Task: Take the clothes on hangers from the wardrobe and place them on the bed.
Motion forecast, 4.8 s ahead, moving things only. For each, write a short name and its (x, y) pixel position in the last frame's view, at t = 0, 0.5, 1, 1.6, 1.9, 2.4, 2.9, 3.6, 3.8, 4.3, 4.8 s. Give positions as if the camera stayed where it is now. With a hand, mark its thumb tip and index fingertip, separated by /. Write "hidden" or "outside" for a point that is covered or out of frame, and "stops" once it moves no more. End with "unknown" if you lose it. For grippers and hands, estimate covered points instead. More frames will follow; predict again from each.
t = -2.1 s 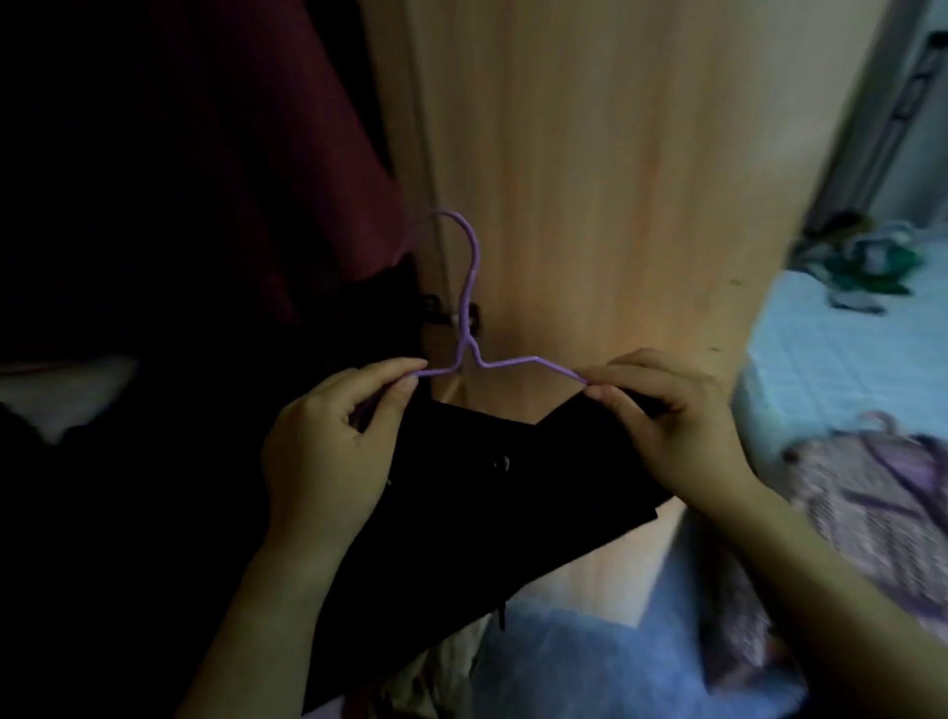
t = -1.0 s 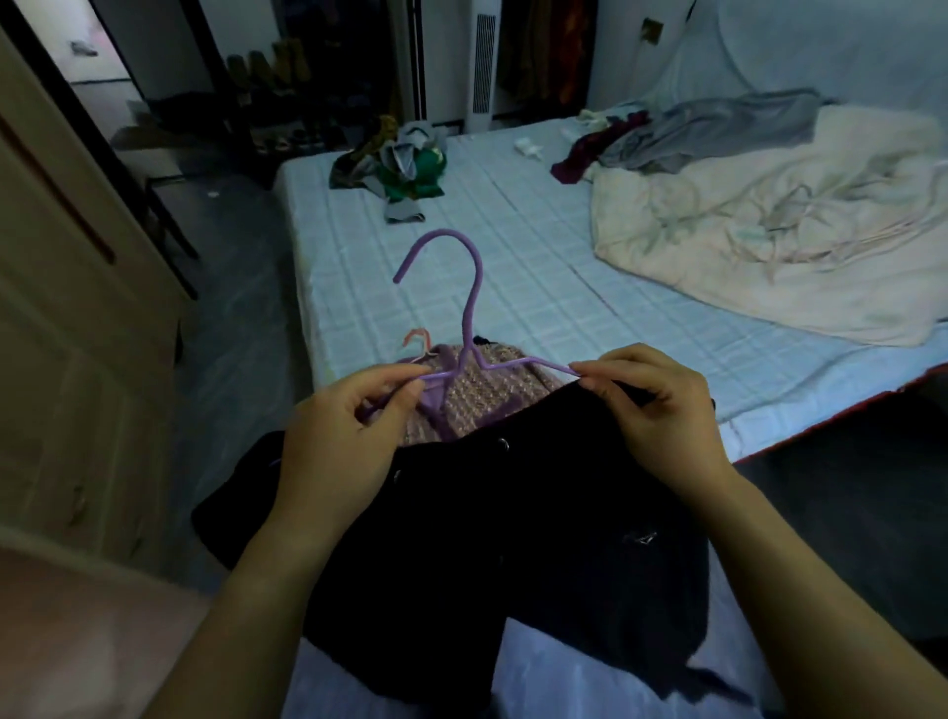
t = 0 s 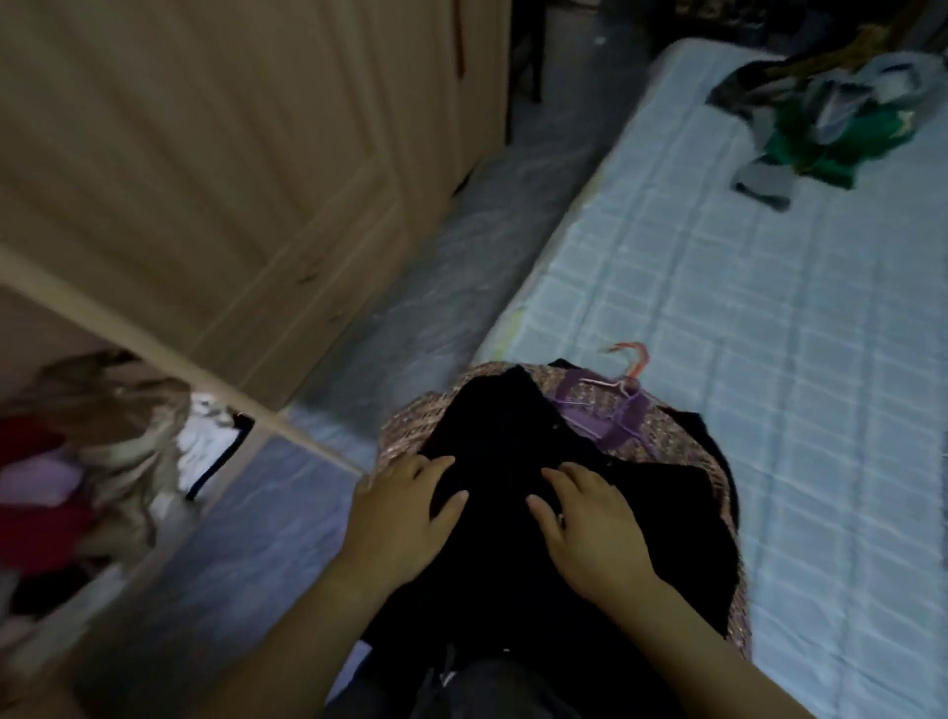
left hand: (462, 490)/(453, 447) outside unknown
right hand: (532, 493)/(542, 466) outside/(32, 502) unknown

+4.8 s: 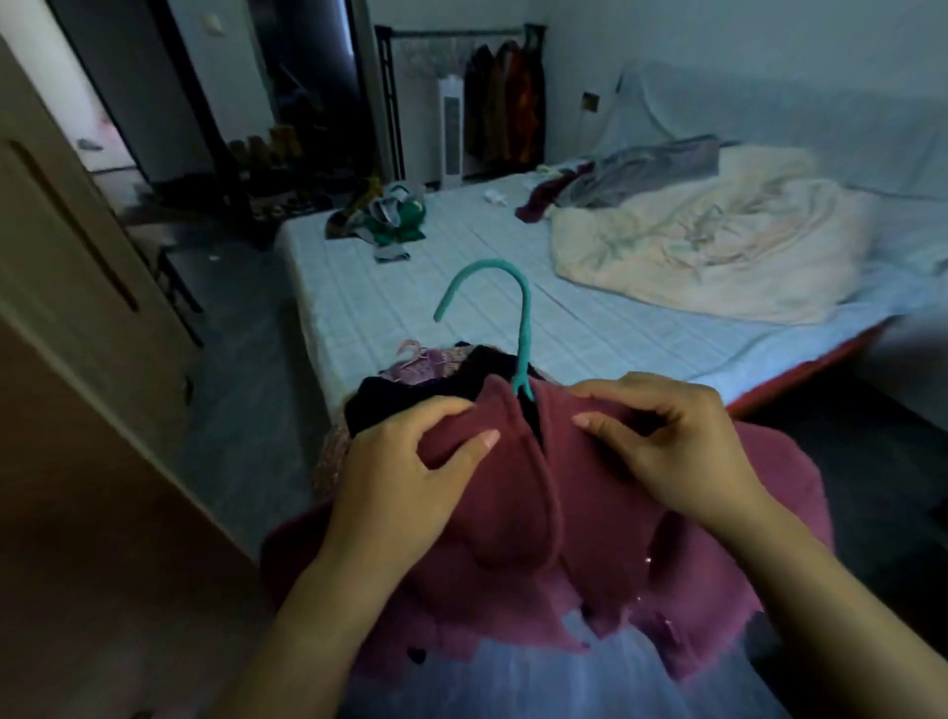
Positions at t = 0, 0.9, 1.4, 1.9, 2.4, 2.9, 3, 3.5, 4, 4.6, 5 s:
maroon coat on teal hanger: (541, 549) (477, 430) (443, 424) stops
left hand: (497, 436)/(481, 414) (420, 318)/(408, 308) (443, 369)/(422, 384) (316, 522)/(264, 561) unknown
right hand: (577, 415)/(565, 386) (463, 305)/(464, 298) (463, 360)/(459, 365) (330, 499)/(316, 499) unknown

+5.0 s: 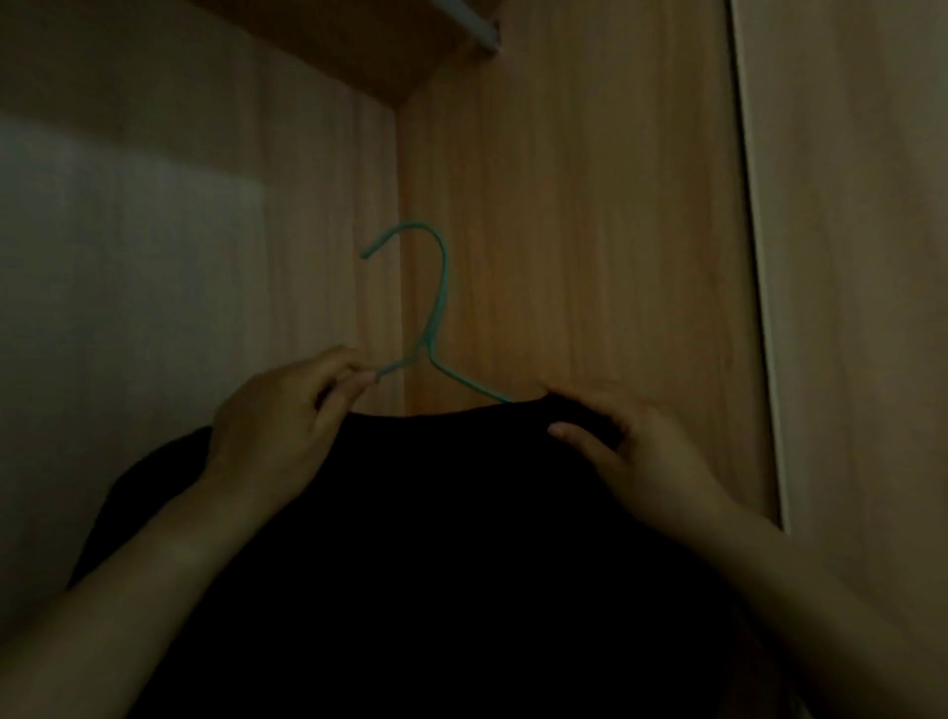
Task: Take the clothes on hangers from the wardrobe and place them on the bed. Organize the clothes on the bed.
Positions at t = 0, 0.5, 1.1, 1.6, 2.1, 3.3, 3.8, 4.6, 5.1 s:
dark brown pants on teal hanger: (437, 563) outside hidden hidden hidden hidden hidden hidden hidden
left hand: (377, 371)/(381, 370) outside unknown
right hand: (549, 428)/(536, 384) outside unknown

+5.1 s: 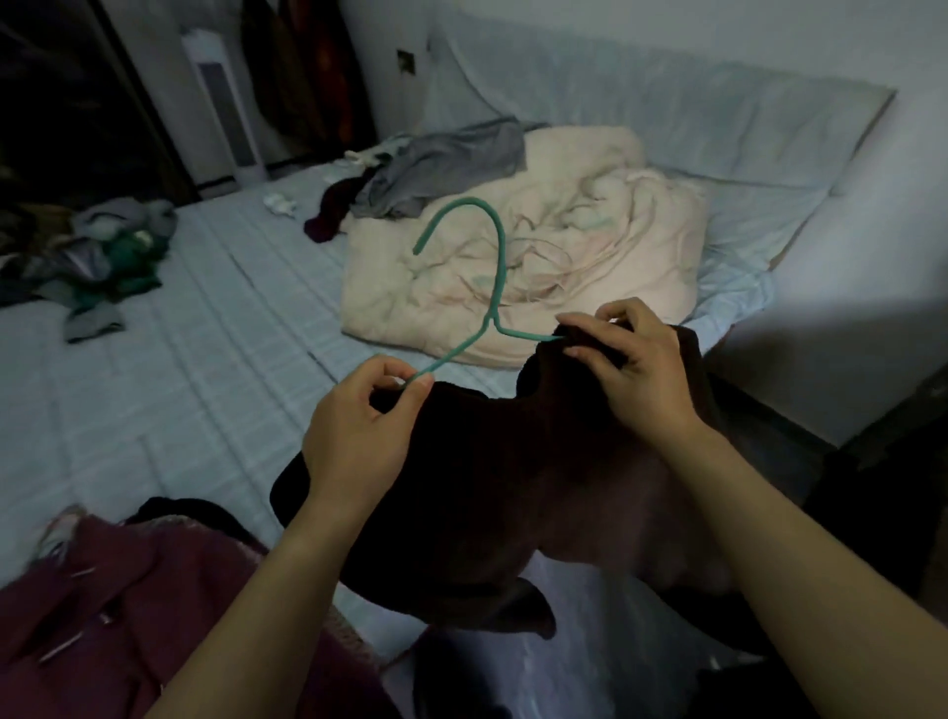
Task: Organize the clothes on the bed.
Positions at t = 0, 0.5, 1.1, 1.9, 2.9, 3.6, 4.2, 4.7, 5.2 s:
maroon coat on teal hanger: (126, 623) (126, 623) (126, 623) outside (277, 686) (516, 458) (654, 268) (614, 277) (619, 271)
dark brown pants on teal hanger: (511, 482) (416, 430) (373, 459) stops
left hand: (427, 370)/(420, 383) (307, 318)/(307, 328) (248, 418)/(233, 419) (2, 622)/outside (186, 530)/(166, 547) (529, 321)/(508, 328) (673, 114)/(656, 132) (586, 179)/(567, 170) (515, 288)/(484, 299)
right hand: (573, 342)/(565, 312) (406, 283)/(393, 266) (299, 380)/(292, 369) (103, 555)/(128, 549) (281, 508)/(269, 493) (606, 322)/(611, 297) (739, 106)/(737, 97) (621, 178)/(620, 167) (536, 261)/(515, 271)

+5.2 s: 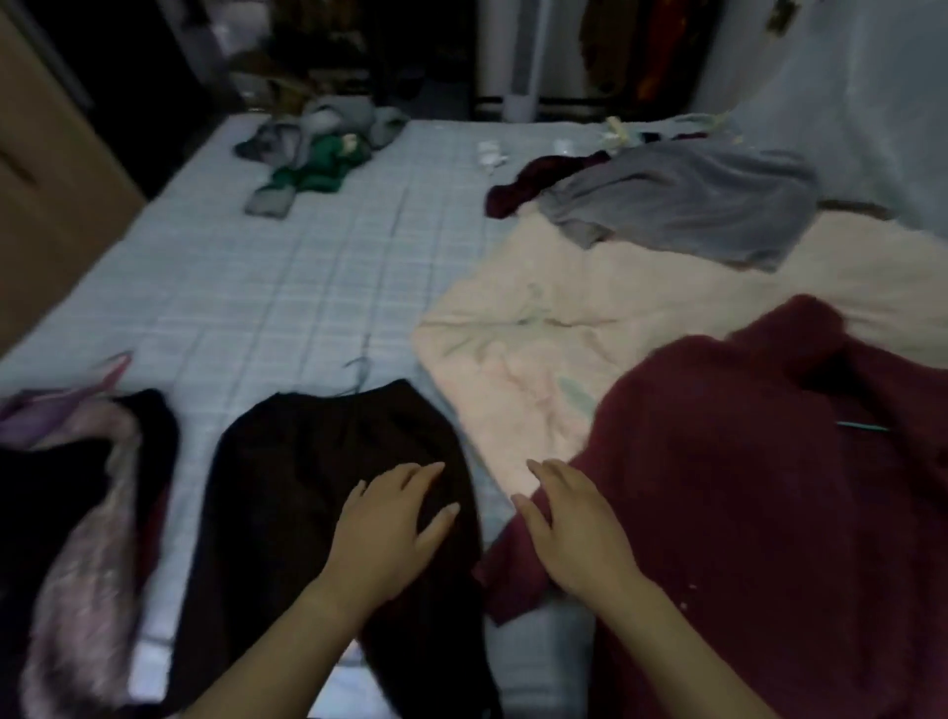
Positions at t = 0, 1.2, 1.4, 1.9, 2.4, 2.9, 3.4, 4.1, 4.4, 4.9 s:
black drawstring pants on purple hanger: (30, 519) (30, 519) outside outside outside outside (257, 667) (360, 551) (375, 513) (375, 513)
left hand: (455, 505)/(442, 465) outside outside outside outside outside outside (225, 393)/(239, 379) (123, 429)/(150, 418) outside
right hand: (519, 494)/(527, 456) (26, 440)/(58, 427) (55, 443)/(83, 431) outside outside outside outside/(90, 674) (323, 398)/(336, 383) (195, 416)/(217, 396) (48, 413)/(75, 410)

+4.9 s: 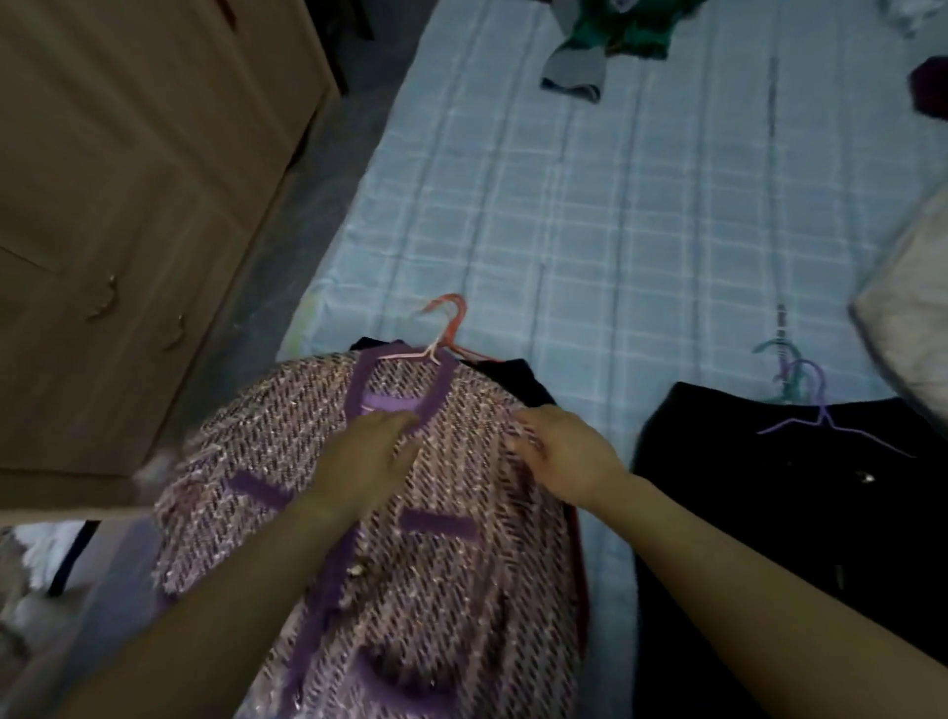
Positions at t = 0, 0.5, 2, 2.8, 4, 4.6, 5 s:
purple-trimmed tweed jacket on pink hanger: (385, 541) (384, 495) hidden hidden hidden hidden hidden
left hand: (420, 441)/(414, 423) (356, 365)/(360, 353) unknown
right hand: (508, 439)/(511, 423) (470, 393)/(484, 381) unknown

